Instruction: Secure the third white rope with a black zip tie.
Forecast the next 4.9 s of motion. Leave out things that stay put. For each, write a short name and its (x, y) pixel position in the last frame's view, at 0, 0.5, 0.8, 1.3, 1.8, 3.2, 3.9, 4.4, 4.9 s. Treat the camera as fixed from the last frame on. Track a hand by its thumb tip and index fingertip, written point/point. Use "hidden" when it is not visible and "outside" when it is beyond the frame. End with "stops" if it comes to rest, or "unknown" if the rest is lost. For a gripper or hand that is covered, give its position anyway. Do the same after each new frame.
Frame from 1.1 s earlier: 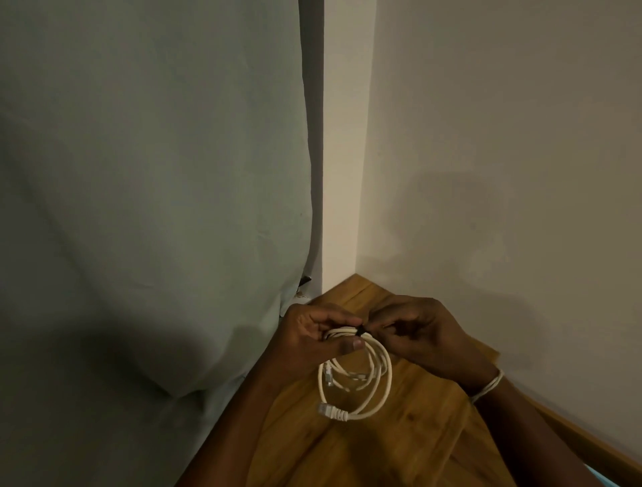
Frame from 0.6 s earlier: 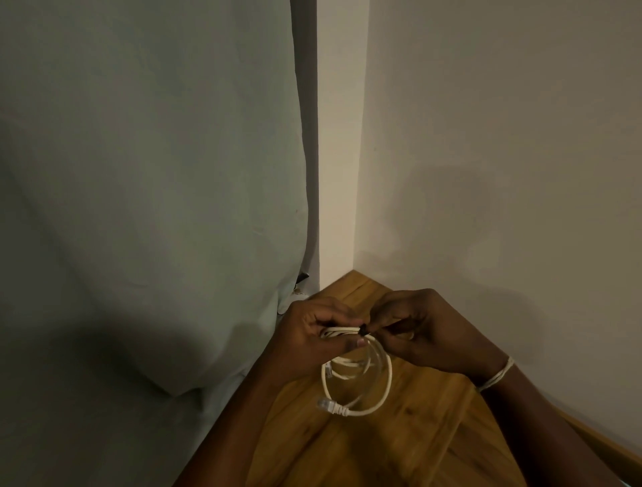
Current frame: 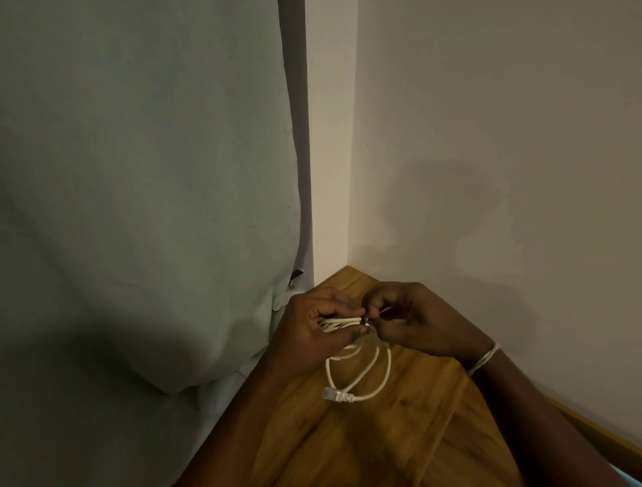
coiled white cable with black zip tie: (356, 353) (360, 344) (355, 323) (351, 304) (353, 291) (395, 297) (404, 288) (418, 288) (425, 293)
left hand: (364, 327)/(363, 306) (369, 321)/(368, 300) (368, 305)/(365, 284) (363, 282)/(359, 261) (366, 275)/(362, 253) (394, 264)/(390, 246) (397, 249)/(392, 237) (414, 254)/(414, 241) (414, 249)/(419, 245)
right hand: (371, 320)/(368, 319) (376, 312)/(374, 318) (371, 300)/(373, 303) (372, 275)/(365, 280) (373, 270)/(369, 271) (411, 258)/(397, 257) (413, 259)/(407, 243) (428, 261)/(426, 244) (428, 270)/(430, 251)

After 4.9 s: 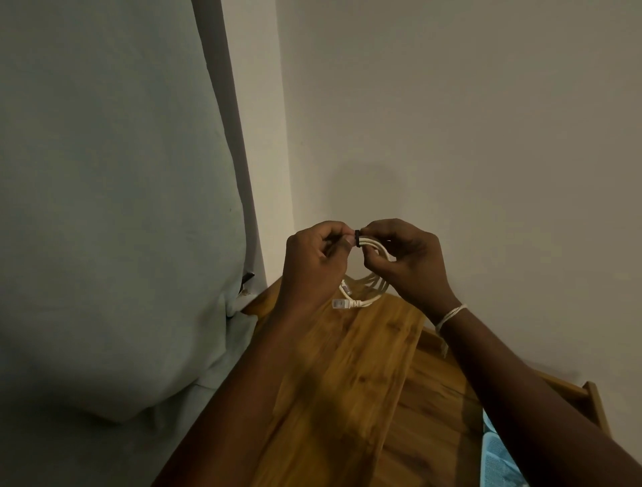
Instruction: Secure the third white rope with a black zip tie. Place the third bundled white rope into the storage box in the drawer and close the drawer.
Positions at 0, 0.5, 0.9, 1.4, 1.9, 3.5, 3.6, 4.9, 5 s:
coiled white cable with black zip tie: (363, 271) (371, 268) (419, 318) (545, 387) (539, 413) (516, 402) (516, 402) hidden hidden
wooden drawer: (456, 432) (456, 432) (456, 432) (456, 432) (456, 432) (561, 380) (540, 373) (422, 397) (421, 396)
left hand: (348, 232)/(352, 228) (348, 234)/(352, 230) (400, 285)/(402, 283) (519, 367)/(525, 367) (524, 415)/(532, 411) (390, 388)/(391, 386) (387, 392)/(387, 383) (383, 400)/(381, 377) (383, 399)/(381, 376)
right hand: (362, 249)/(363, 232) (370, 242)/(373, 228) (421, 300)/(422, 287) (557, 385)/(561, 386) (550, 413)/(546, 424) outside outside (417, 407)/(411, 411) (414, 397)/(408, 408)

